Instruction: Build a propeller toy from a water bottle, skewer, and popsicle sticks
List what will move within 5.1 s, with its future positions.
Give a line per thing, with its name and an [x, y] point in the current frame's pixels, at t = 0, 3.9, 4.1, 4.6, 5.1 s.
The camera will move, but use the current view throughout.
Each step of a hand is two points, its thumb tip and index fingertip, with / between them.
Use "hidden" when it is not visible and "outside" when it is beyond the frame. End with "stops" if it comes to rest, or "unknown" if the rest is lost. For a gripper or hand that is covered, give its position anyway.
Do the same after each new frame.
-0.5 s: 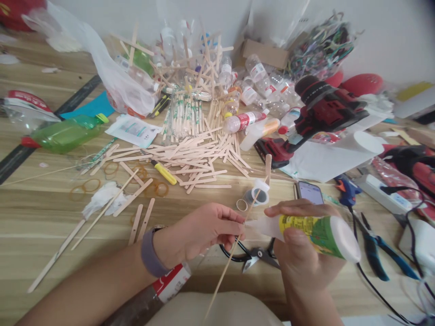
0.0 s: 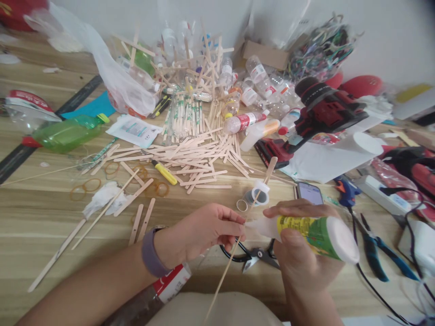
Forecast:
glue bottle with yellow-green label: hidden [306, 232] [321, 223] [310, 230] [308, 233]

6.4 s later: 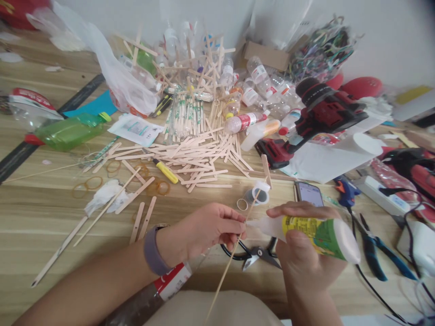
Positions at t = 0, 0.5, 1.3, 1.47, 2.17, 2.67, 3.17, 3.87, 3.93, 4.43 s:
glue bottle with yellow-green label: [310, 233] [311, 226] [313, 216] [316, 215] [294, 186] [280, 184] stops
skewer with popsicle-stick propeller and white cap: [243, 228] [243, 228] [243, 228] [241, 227] [238, 219] [235, 220] [236, 222] stops
left hand: [252, 230]/[247, 227] [253, 231]/[249, 227] [253, 230]/[247, 228] [249, 227]/[245, 222] [249, 208]/[243, 207] [247, 209]/[241, 209] [254, 217]/[246, 219] [252, 218]/[246, 218] [252, 218]/[246, 218] [251, 219]/[245, 222]

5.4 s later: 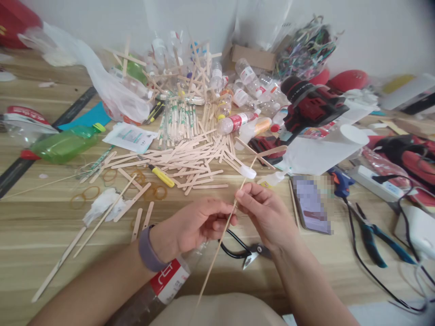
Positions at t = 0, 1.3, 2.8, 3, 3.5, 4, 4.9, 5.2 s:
left hand: [241, 210]/[231, 218] [235, 205]/[231, 212] [239, 207]/[233, 220] [237, 207]/[234, 221] [233, 207]/[234, 221] [235, 206]/[232, 219] [229, 202]/[231, 206] [231, 204]/[230, 210]

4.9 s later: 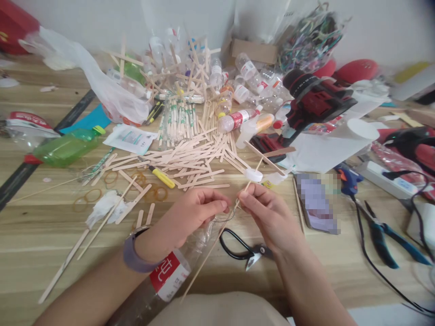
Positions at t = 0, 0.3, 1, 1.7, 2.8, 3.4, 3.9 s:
skewer with popsicle-stick propeller and white cap: [232, 213] [231, 212] [227, 212] [228, 214] [227, 221] [228, 221] [231, 221]
left hand: [229, 204]/[232, 208] [231, 206]/[231, 211] [235, 209]/[234, 214] [235, 211]/[232, 209] [244, 218]/[231, 218] [242, 220]/[236, 219] [242, 221]/[236, 221]
right hand: [240, 192]/[246, 204] [238, 191]/[245, 204] [234, 201]/[232, 204] [237, 207]/[237, 219] [240, 211]/[233, 209] [241, 209]/[246, 216] [238, 209]/[244, 218]

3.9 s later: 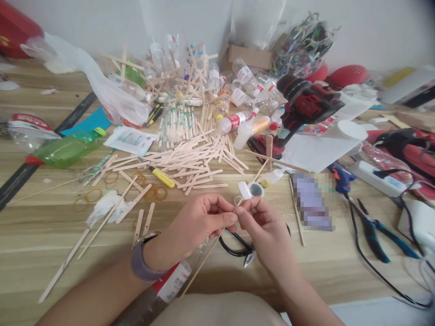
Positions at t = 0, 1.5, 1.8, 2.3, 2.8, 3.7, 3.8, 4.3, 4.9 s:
left hand: [239, 216]/[234, 217] [241, 207]/[231, 218] [242, 209]/[234, 221] [240, 211]/[233, 217] [235, 206]/[230, 211] [241, 207]/[223, 212] [241, 208]/[223, 212] [236, 207]/[224, 214] [232, 208]/[227, 217]
right hand: [236, 205]/[241, 215] [237, 199]/[236, 204] [235, 198]/[235, 206] [235, 198]/[236, 208] [229, 193]/[230, 200] [228, 205]/[230, 204] [227, 205]/[230, 204] [227, 208]/[230, 207] [232, 209]/[230, 205]

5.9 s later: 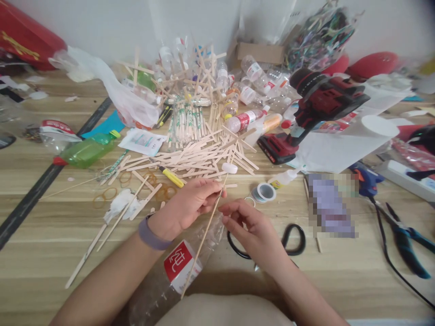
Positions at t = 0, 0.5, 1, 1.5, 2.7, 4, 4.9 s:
skewer with popsicle-stick propeller and white cap: [215, 206] [224, 196] [211, 171] [197, 147] [237, 214] [238, 224] [241, 226]
left hand: [225, 184]/[223, 199] [222, 171]/[223, 183] [205, 149]/[209, 161] [195, 132]/[199, 149] [243, 211]/[232, 221] [240, 219]/[238, 228] [239, 224]/[238, 230]
right hand: [223, 217]/[219, 215] [226, 216]/[219, 197] [221, 221]/[212, 219] [229, 211]/[224, 213] [257, 194]/[254, 192] [247, 204]/[248, 213] [267, 186]/[248, 199]

